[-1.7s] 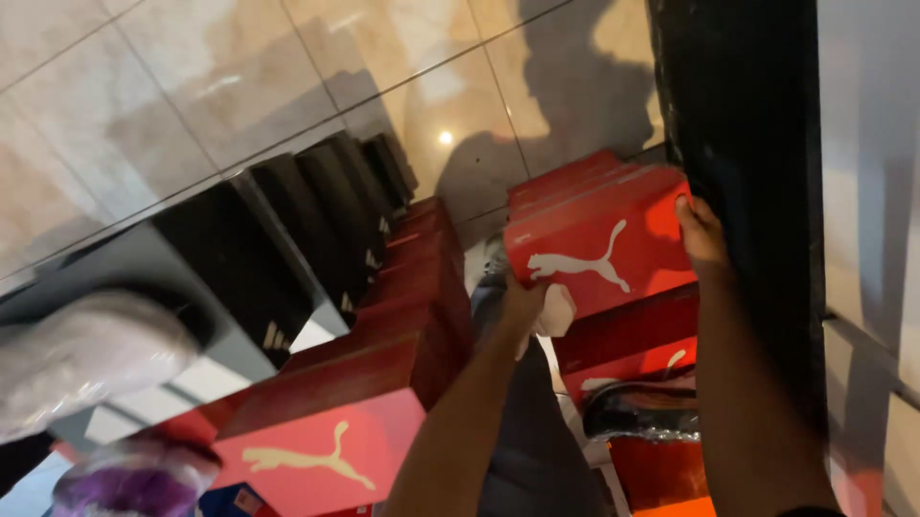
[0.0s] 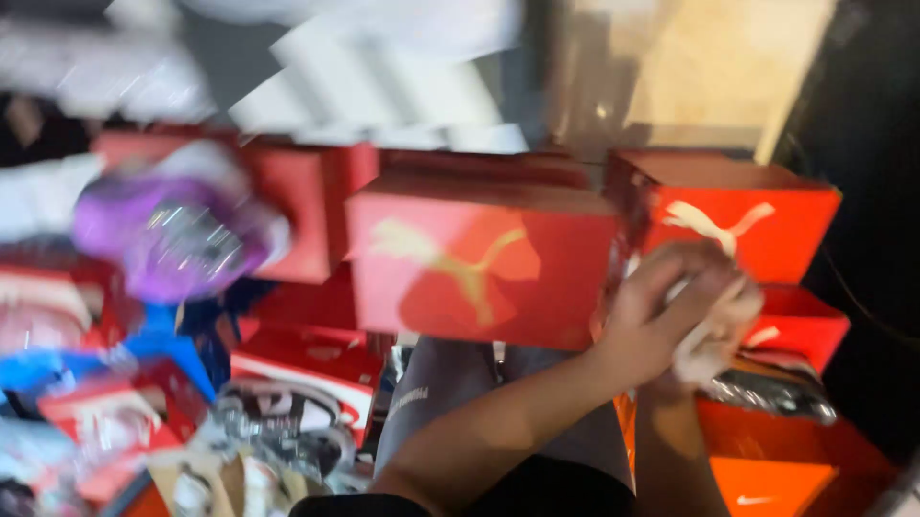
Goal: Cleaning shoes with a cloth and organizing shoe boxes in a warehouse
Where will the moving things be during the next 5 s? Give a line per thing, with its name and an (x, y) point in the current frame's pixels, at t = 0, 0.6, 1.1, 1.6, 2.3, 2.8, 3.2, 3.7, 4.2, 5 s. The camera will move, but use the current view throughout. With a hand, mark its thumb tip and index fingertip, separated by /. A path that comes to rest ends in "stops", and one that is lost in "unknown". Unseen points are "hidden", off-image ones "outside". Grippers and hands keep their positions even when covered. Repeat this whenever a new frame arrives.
red Puma shoe box with white logo: hidden (348, 218) (348, 218) (364, 212) (431, 214) (441, 221) (420, 276) (346, 423) (470, 295) (470, 308)
pale peach cleaning cloth: (714, 330) (434, 323) (427, 267) (446, 246) (471, 220) (508, 244) (508, 301) (475, 474) (598, 355) (417, 374)
left hand: (704, 285)/(715, 272) (308, 316)/(319, 315) (330, 241)/(322, 226) (337, 193)/(320, 189) (393, 199)/(388, 198) (375, 216)/(368, 212) (339, 294)/(318, 285) (198, 502)/(153, 474) (346, 324)/(303, 283) (312, 311)/(320, 269)
right hand: (698, 291)/(689, 271) (428, 299)/(420, 305) (417, 253)/(416, 253) (412, 228)/(412, 231) (463, 218)/(464, 223) (495, 226)/(498, 232) (494, 283)/(496, 286) (459, 447)/(455, 442) (588, 322)/(584, 318) (389, 409)/(348, 367)

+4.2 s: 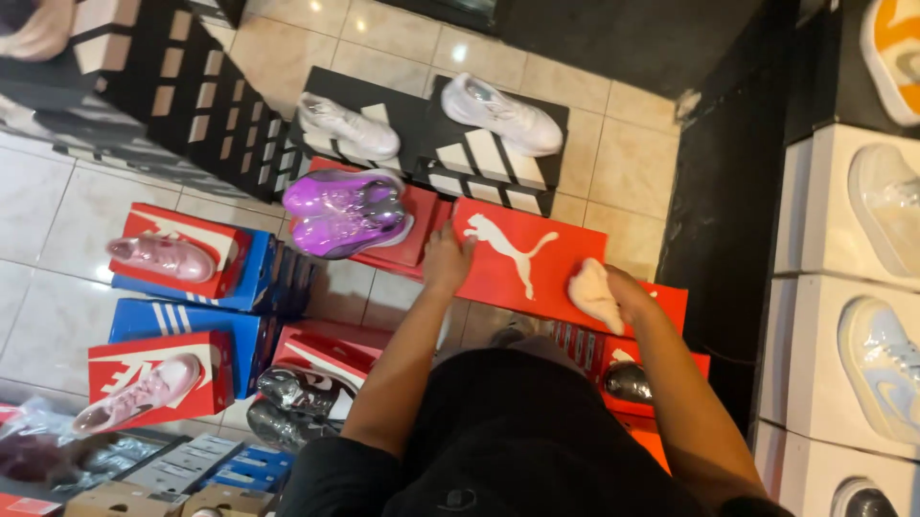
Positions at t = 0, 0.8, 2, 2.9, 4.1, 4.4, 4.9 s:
pale peach cleaning cloth: (595, 294) (514, 266) (583, 265) (584, 265) (526, 307) (436, 327) (442, 281)
left hand: (475, 241)/(448, 224) (460, 229)/(450, 227) (465, 217)/(460, 222) (483, 229)/(459, 218) (477, 234)/(454, 221) (468, 241)/(447, 225) (451, 263)/(437, 245)
right hand: (592, 267)/(586, 276) (489, 293)/(477, 256) (561, 290)/(549, 252) (584, 258)/(596, 249) (528, 311)/(524, 292) (432, 343)/(429, 313) (491, 272)/(482, 282)

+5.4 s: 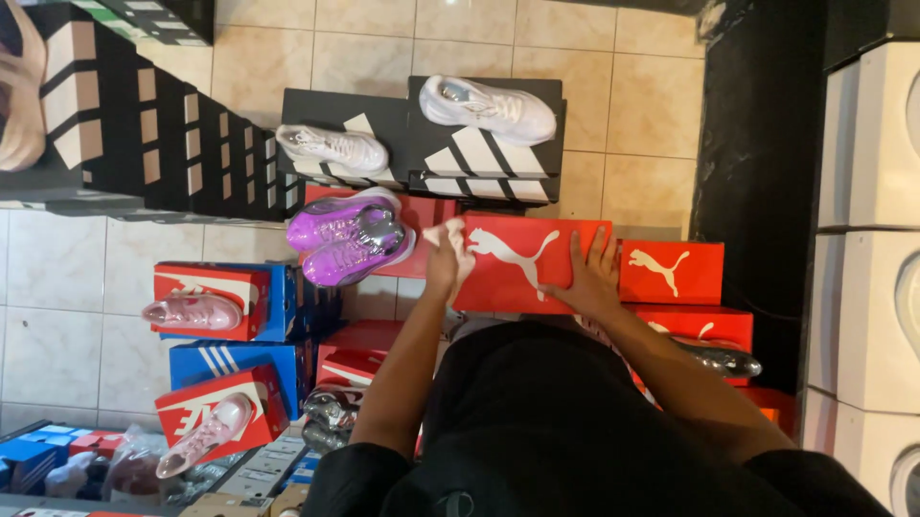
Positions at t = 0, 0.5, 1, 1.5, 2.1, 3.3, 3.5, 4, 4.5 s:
red Puma shoe box with white logo: (529, 264) (530, 265) (535, 262) (520, 266) (534, 270) (536, 230) (532, 230) (532, 228) (534, 252)
pale peach cleaning cloth: (453, 254) (470, 207) (577, 223) (581, 226) (439, 276) (487, 155) (591, 168) (593, 168) (413, 308)
left hand: (447, 228)/(460, 240) (480, 201)/(460, 206) (612, 208)/(588, 218) (606, 215)/(589, 214) (436, 252)/(425, 261) (514, 182)/(510, 150) (599, 207)/(614, 175) (599, 196)/(608, 164) (417, 260)/(418, 275)
right hand: (538, 288)/(576, 231) (538, 293)/(577, 235) (533, 293)/(589, 236) (536, 294)/(583, 241) (570, 271)/(595, 236) (612, 204)/(630, 154) (613, 212)/(632, 154) (614, 216)/(628, 157) (658, 227)/(642, 216)

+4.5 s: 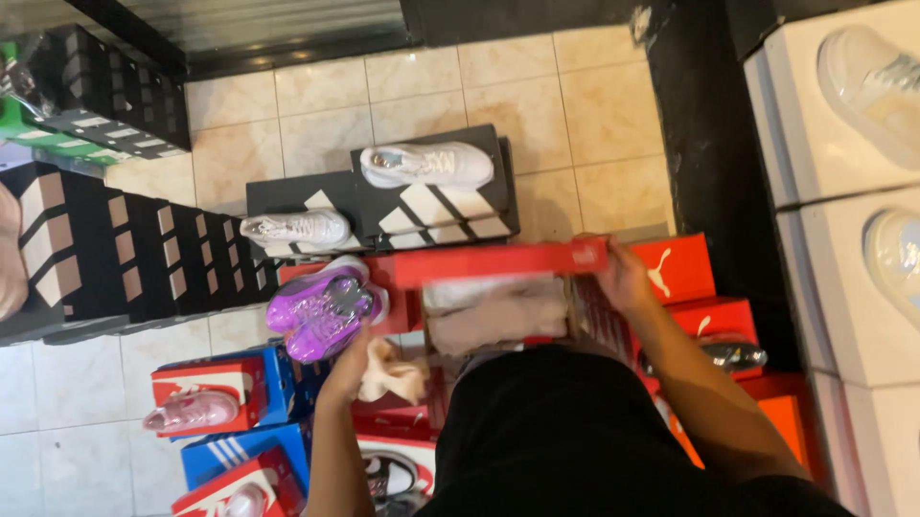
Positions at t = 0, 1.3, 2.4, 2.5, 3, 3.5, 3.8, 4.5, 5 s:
red Puma shoe box with white logo: (496, 294) (676, 286) (667, 287) (666, 286) (666, 294) (669, 299) (678, 279) (681, 252) (681, 252)
pale peach cleaning cloth: (391, 372) (636, 299) (639, 294) (641, 292) (630, 296) (625, 296) (633, 282) (454, 405) (395, 474)
left hand: (385, 325)/(391, 337) (650, 266)/(615, 260) (632, 269)/(608, 269) (634, 267)/(610, 265) (627, 265)/(614, 264) (629, 265)/(615, 270) (635, 264)/(605, 248) (429, 406)/(428, 400) (365, 477)/(362, 471)
right hand: (609, 247)/(592, 239) (746, 261)/(739, 260) (710, 252)/(719, 245) (713, 251)/(719, 247) (732, 264)/(733, 263) (734, 271)/(727, 273) (729, 245)/(738, 240) (470, 418)/(452, 379) (406, 483)/(385, 455)

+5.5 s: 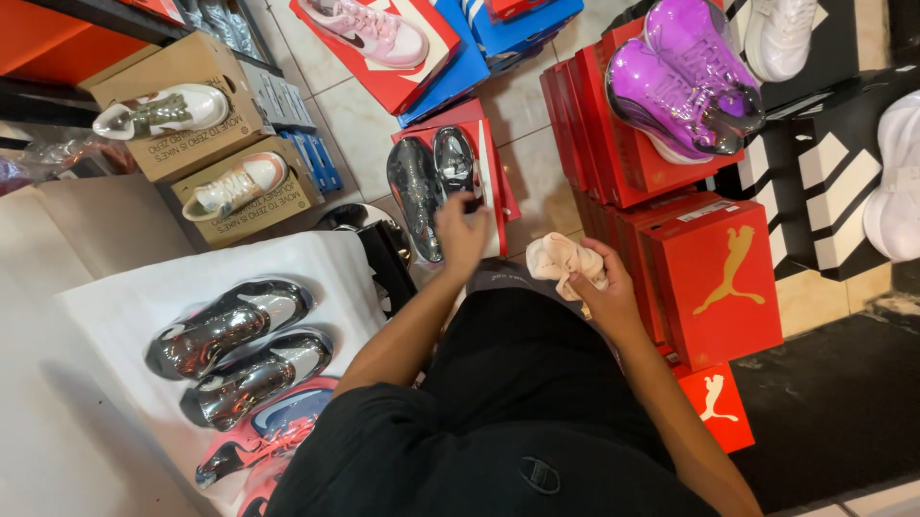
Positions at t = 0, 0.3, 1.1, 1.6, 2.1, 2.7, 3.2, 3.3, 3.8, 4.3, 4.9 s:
pale peach cleaning cloth: (563, 263) (539, 264) (819, 315) outside outside outside outside outside outside outside outside
plastic-wrapped black sneaker with orange stripe: (415, 197) (416, 190) (827, 271) outside outside outside outside outside outside outside outside
left hand: (485, 208)/(473, 197) (447, 209)/(396, 199) (772, 378)/(768, 270) (893, 384)/(917, 354) (917, 490)/outside outside outside outside (872, 383)/outside (893, 339)/outside outside
right hand: (567, 278)/(581, 242) (539, 280)/(550, 241) (783, 317)/(875, 289) (854, 499)/outside outside outside outside outside outside outside outside

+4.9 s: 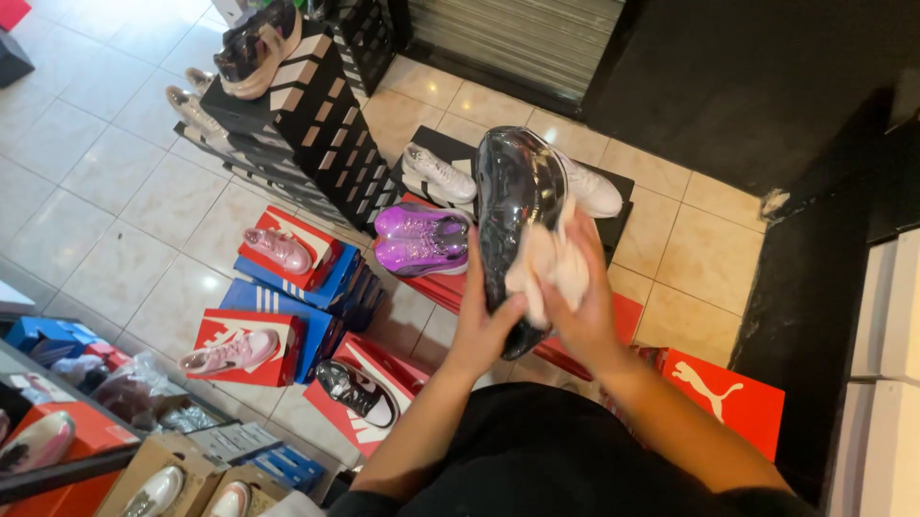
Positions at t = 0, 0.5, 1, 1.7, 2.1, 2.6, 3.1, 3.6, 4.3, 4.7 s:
pale peach cleaning cloth: (549, 267) (638, 318) (736, 349) (753, 437) (766, 417) (770, 420) (682, 345) (577, 303) (560, 283) (557, 285)
plastic-wrapped black sneaker with orange stripe: (517, 230) (586, 304) (722, 355) (721, 403) (725, 400) (731, 395) (731, 395) (731, 395) hidden hidden
left hand: (527, 299)/(478, 232) (572, 344)/(564, 287) (698, 324)/(695, 317) (666, 377)/(655, 378) (661, 392)/(663, 383) (691, 366)/(685, 365) (552, 356)/(550, 355) (487, 367)/(488, 364) (543, 304)/(518, 289) (541, 304)/(517, 289)
right hand: (539, 279)/(578, 217) (615, 309)/(632, 282) (737, 341)/(729, 327) (739, 428)/(773, 439) (756, 416)/(802, 416) (759, 409)/(800, 413) (676, 358)/(701, 333) (576, 319)/(578, 285) (580, 308)/(570, 278) (596, 300)/(597, 268)

